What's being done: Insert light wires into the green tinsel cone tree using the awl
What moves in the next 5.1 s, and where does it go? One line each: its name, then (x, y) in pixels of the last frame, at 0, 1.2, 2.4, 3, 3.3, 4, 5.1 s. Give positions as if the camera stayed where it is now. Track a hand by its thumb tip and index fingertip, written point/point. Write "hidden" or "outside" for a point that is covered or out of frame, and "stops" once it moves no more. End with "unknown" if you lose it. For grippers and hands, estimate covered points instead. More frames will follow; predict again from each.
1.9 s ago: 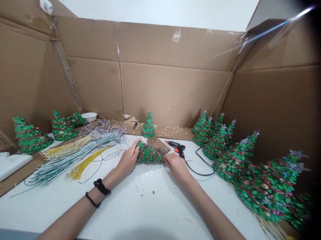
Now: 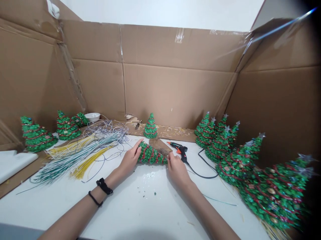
thin light wires: (217, 200) (219, 202) (217, 204) (219, 204) (220, 205) (222, 207) (226, 211)

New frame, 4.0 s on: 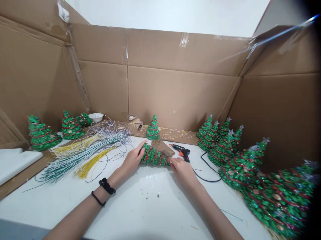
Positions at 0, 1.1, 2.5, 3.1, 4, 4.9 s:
thin light wires: (227, 213) (230, 217) (218, 196) (214, 196) (214, 195) (206, 184)

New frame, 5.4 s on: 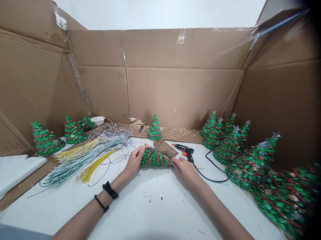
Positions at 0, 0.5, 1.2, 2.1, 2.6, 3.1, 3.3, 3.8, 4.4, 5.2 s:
thin light wires: (213, 181) (200, 167) (200, 168) (209, 181) (206, 183) hidden hidden hidden hidden hidden
right hand: (172, 161)/(173, 165) (174, 161)/(174, 165) (176, 161)/(175, 163) (175, 164)/(174, 168) (172, 162)/(172, 166) (175, 161)/(174, 165) (172, 161)/(172, 164) (173, 162)/(172, 165) (174, 166)/(175, 169) (177, 168)/(180, 175)

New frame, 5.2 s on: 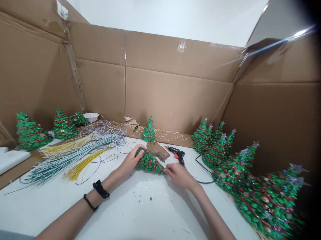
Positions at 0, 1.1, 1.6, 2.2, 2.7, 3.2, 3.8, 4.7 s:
left hand: (144, 150)/(146, 150) (145, 152)/(147, 151) (146, 153)/(150, 149) (125, 157)/(132, 154) (129, 149)/(129, 154) (128, 145)/(127, 148) (127, 144)/(122, 149) (121, 144)/(115, 154)
right hand: (168, 169)/(170, 177) (169, 169)/(171, 178) (168, 166)/(173, 173) (169, 164)/(173, 170) (170, 163)/(175, 170) (172, 167)/(175, 171) (174, 163)/(177, 167) (176, 161)/(174, 170)

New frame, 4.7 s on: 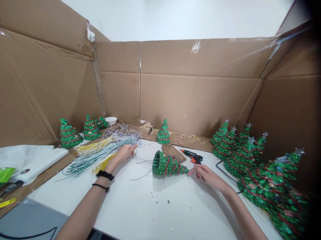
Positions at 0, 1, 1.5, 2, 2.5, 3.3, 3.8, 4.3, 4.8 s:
thin light wires: (144, 161) (142, 171) (142, 172) (142, 172) (143, 170) (144, 170) (145, 170) (143, 168) (141, 167)
left hand: (137, 145)/(132, 155) (150, 153)/(153, 158) (150, 154)/(153, 158) (150, 155)/(151, 161) (153, 161)/(150, 161) (154, 160)/(153, 163) (158, 162)/(161, 163) (160, 159)/(163, 159) (160, 160)/(163, 160)
right hand: (193, 166)/(191, 175) (188, 166)/(189, 170) (187, 169)/(187, 173) (186, 167)/(187, 172) (186, 167)/(188, 172) (189, 166)/(190, 171) (186, 168)/(186, 171) (187, 166)/(186, 168) (185, 166)/(183, 168)

